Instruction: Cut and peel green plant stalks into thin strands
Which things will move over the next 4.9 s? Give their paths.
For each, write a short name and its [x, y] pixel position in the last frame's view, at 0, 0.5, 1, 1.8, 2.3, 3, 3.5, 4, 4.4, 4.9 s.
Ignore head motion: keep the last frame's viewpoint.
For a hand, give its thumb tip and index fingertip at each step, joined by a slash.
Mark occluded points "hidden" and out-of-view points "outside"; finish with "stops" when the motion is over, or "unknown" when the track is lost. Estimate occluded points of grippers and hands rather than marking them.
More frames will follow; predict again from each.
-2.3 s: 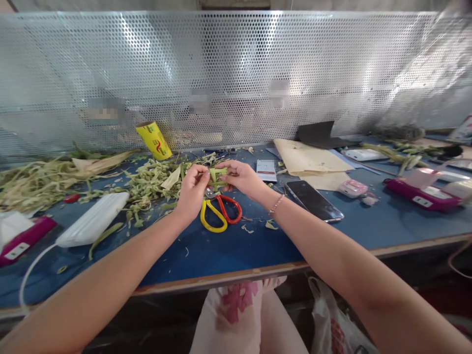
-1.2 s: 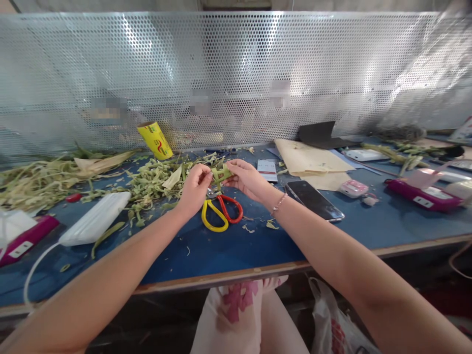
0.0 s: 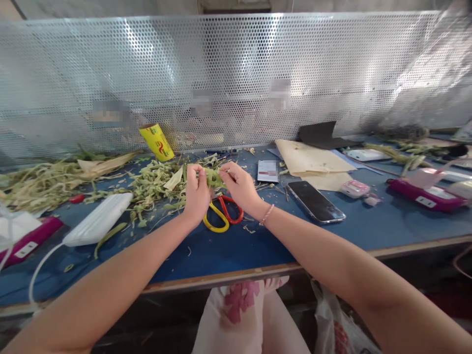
left hand: [205, 167]/[204, 174] [203, 163]/[201, 169] [204, 165]/[201, 171] [217, 172]/[214, 179] [212, 172]/[212, 182] [210, 167]/[207, 177] [202, 166]/[202, 176] [217, 172]/[213, 176] [219, 178]/[219, 181] [213, 169]/[208, 180]
right hand: [221, 173]/[220, 176] [229, 162]/[231, 166] [225, 162]/[231, 171] [224, 170]/[232, 179] [220, 175]/[224, 182] [228, 159]/[233, 168] [222, 164]/[231, 174] [224, 170]/[231, 177] [222, 174]/[227, 181] [221, 168]/[226, 176]

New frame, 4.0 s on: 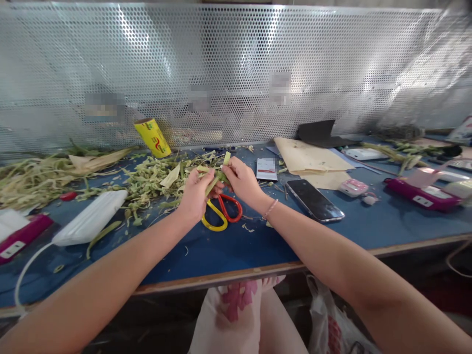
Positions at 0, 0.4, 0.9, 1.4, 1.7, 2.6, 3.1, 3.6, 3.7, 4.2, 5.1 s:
left hand: [215, 169]/[211, 174] [217, 176]/[217, 179] [211, 166]/[206, 178] [216, 168]/[213, 175] [210, 162]/[201, 176] [208, 161]/[203, 174] [202, 165]/[198, 174] [211, 166]/[207, 180] [213, 168]/[210, 182] [215, 175]/[213, 190] [225, 184]/[223, 175]
right hand: [222, 168]/[230, 175] [220, 172]/[225, 179] [220, 166]/[224, 174] [224, 159]/[229, 168] [220, 162]/[225, 169] [225, 156]/[230, 163] [219, 161]/[225, 165] [224, 160]/[229, 167] [221, 165]/[227, 171] [220, 174]/[227, 179] [222, 170]/[226, 175]

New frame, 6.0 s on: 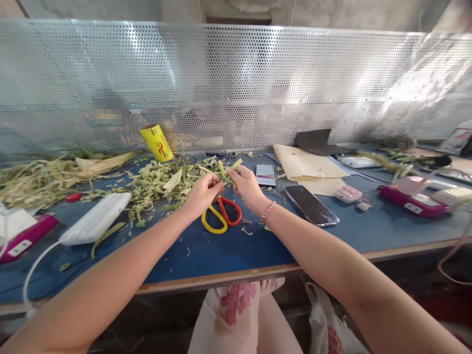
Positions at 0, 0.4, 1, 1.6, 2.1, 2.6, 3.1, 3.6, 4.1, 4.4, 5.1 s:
green plant stalk strip: [225, 177] [225, 178] [222, 179] [225, 178] [217, 179] [218, 182] [221, 178] [221, 177] [223, 175] [221, 180] [214, 181]
left hand: [224, 184]/[220, 186] [225, 186]/[220, 188] [222, 182]/[218, 186] [228, 182]/[222, 191] [216, 174]/[214, 187] [216, 180]/[217, 183] unknown
right hand: [226, 169]/[233, 177] [224, 170]/[230, 177] [225, 170]/[229, 176] [232, 165]/[235, 171] [219, 179]/[222, 175] [216, 185]/[220, 183] [224, 169]/[224, 176] [222, 169]/[225, 177] [224, 168]/[228, 174] [222, 174]/[226, 178] [221, 182]/[224, 174]

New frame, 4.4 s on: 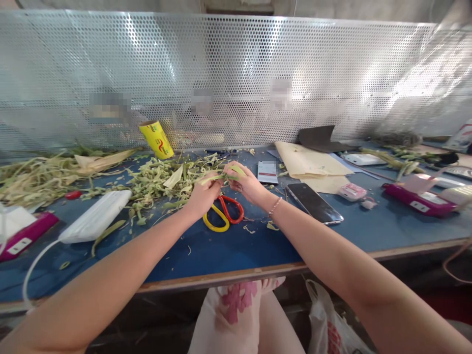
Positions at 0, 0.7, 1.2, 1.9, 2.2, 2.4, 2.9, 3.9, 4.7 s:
green plant stalk strip: [223, 177] [215, 178] [217, 181] [220, 175] [222, 179] [222, 180] [222, 180] [220, 182] [222, 189]
left hand: [222, 181]/[220, 189] [209, 174]/[212, 174] [209, 183]/[216, 179] [214, 179]/[218, 181] [214, 179]/[220, 180] [213, 180]/[221, 180] [213, 179]/[223, 176] [214, 182]/[218, 184] [215, 186]/[218, 189]
right hand: [224, 171]/[228, 175] [223, 180]/[225, 171] [225, 181]/[228, 186] [229, 179]/[225, 179] [228, 179]/[228, 183] [228, 180]/[228, 185] [230, 180]/[224, 185] [227, 183]/[223, 186] [226, 184]/[222, 184]

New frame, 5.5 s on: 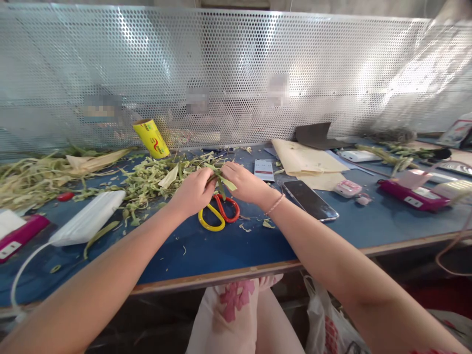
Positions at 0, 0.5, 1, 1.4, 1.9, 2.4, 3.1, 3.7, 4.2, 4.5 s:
green plant stalk strip: [219, 177] [214, 177] [213, 183] [213, 185] [213, 183] [216, 172] [213, 173] [214, 183] [212, 173] [216, 174]
left hand: [212, 180]/[213, 184] [211, 173]/[208, 182] [210, 177]/[208, 179] [208, 177]/[209, 180] [208, 178]/[209, 181] [210, 173]/[208, 172] [216, 176]/[218, 171] [217, 179]/[215, 180] [216, 178]/[207, 172] [218, 179]/[212, 168]
right hand: [224, 181]/[222, 185] [226, 177]/[219, 182] [223, 177]/[219, 184] [222, 177]/[214, 183] [220, 177]/[213, 181] [221, 174]/[216, 177] [220, 179]/[215, 174] [216, 182]/[203, 175] [217, 175]/[208, 175] [221, 174]/[218, 172]

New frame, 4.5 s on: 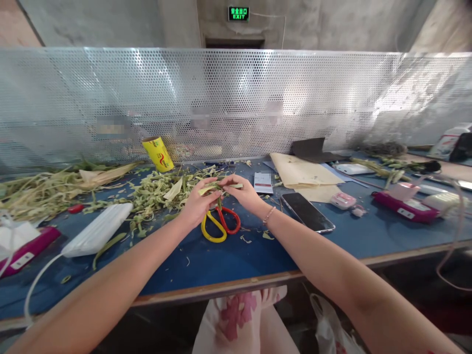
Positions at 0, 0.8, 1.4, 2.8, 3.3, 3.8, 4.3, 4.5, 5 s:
left hand: [222, 192]/[216, 181] [222, 193]/[213, 183] [223, 199]/[219, 192] [223, 197]/[218, 200] [220, 197]/[213, 202] [219, 198]/[216, 197] [222, 192]/[212, 183] [222, 190]/[219, 188] [222, 189]/[220, 192]
right hand: [224, 187]/[222, 185] [225, 190]/[219, 170] [219, 189]/[217, 192] [214, 190]/[221, 189] [215, 187]/[222, 191] [215, 189]/[219, 183] [218, 184]/[224, 184] stops

